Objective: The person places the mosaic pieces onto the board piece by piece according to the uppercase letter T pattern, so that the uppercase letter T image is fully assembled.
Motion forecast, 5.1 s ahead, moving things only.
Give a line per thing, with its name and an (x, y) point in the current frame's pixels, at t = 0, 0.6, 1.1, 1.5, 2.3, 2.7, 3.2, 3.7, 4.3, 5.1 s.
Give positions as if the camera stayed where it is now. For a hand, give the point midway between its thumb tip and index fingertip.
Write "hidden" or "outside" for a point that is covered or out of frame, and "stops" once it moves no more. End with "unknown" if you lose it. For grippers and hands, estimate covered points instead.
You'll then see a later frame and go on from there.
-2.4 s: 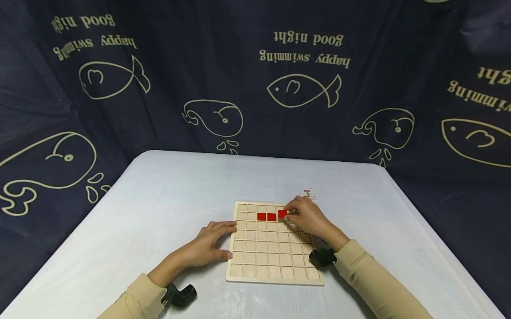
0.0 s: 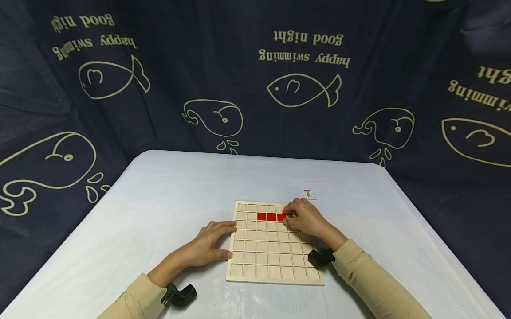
right hand: (284, 219) (290, 216) (297, 215) (305, 218) (317, 226) (322, 230) (326, 235) (329, 240) stops

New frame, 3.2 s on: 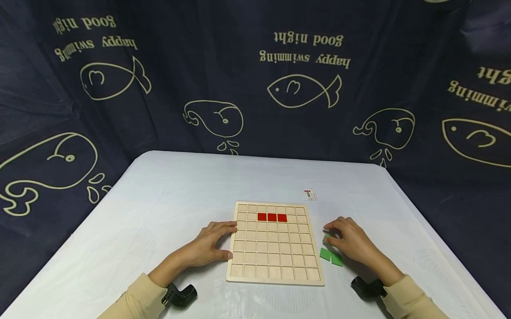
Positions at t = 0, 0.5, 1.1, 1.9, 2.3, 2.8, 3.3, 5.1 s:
green square tile: (327, 241) (329, 239) (329, 239) (329, 240) (328, 238) (323, 235) (317, 230) (289, 221)
right hand: (327, 236) (329, 240) (331, 242) (332, 242) (332, 241) (326, 237) (320, 233) (292, 223)

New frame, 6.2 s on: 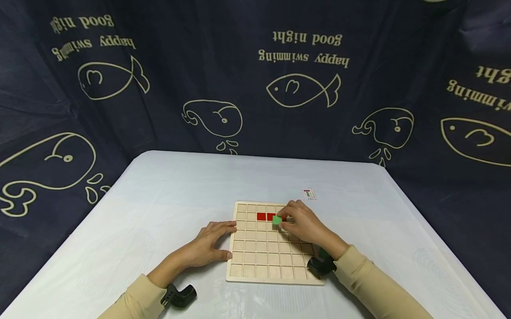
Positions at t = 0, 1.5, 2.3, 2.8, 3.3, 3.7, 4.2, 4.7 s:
right hand: (279, 223) (274, 227) (273, 228) (274, 228) (276, 227) (281, 225) (291, 225) (302, 230)

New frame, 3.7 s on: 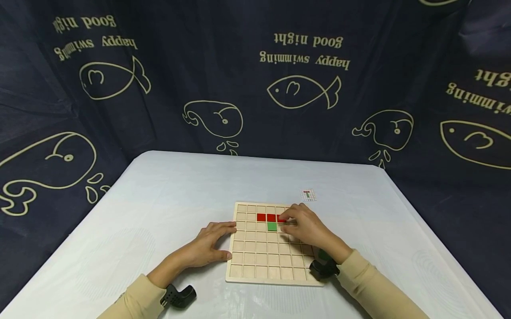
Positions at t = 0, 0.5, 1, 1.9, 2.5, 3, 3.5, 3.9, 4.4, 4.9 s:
right hand: (281, 226) (291, 226) (302, 231) (316, 243) (323, 252) (326, 258) (328, 259) (328, 259) (328, 258) (326, 255)

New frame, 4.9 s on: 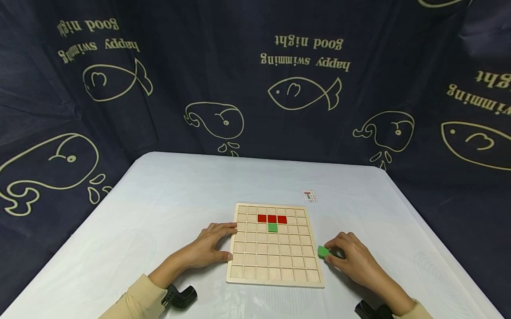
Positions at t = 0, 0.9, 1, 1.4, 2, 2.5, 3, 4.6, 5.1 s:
green square tile: (323, 252) (307, 240) (305, 238) (297, 234) (284, 230) (278, 231) (275, 232) (274, 236) (273, 236)
right hand: (327, 256) (311, 242) (309, 241) (300, 236) (287, 233) (281, 233) (277, 235) (275, 240) (275, 240)

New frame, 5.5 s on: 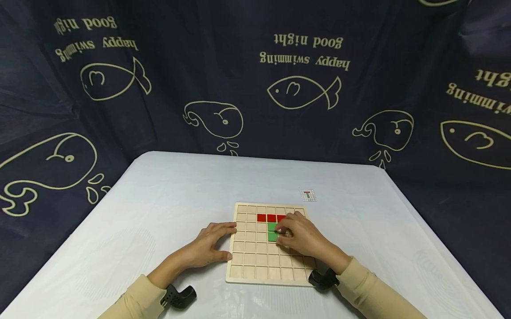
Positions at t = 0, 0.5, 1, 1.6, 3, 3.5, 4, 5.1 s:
green square tile: hidden hidden hidden (337, 261) (337, 261) (338, 260) (338, 259) (331, 252)
right hand: (277, 238) (286, 234) (297, 234) (310, 237) (336, 257) (339, 262) (340, 263) (333, 255)

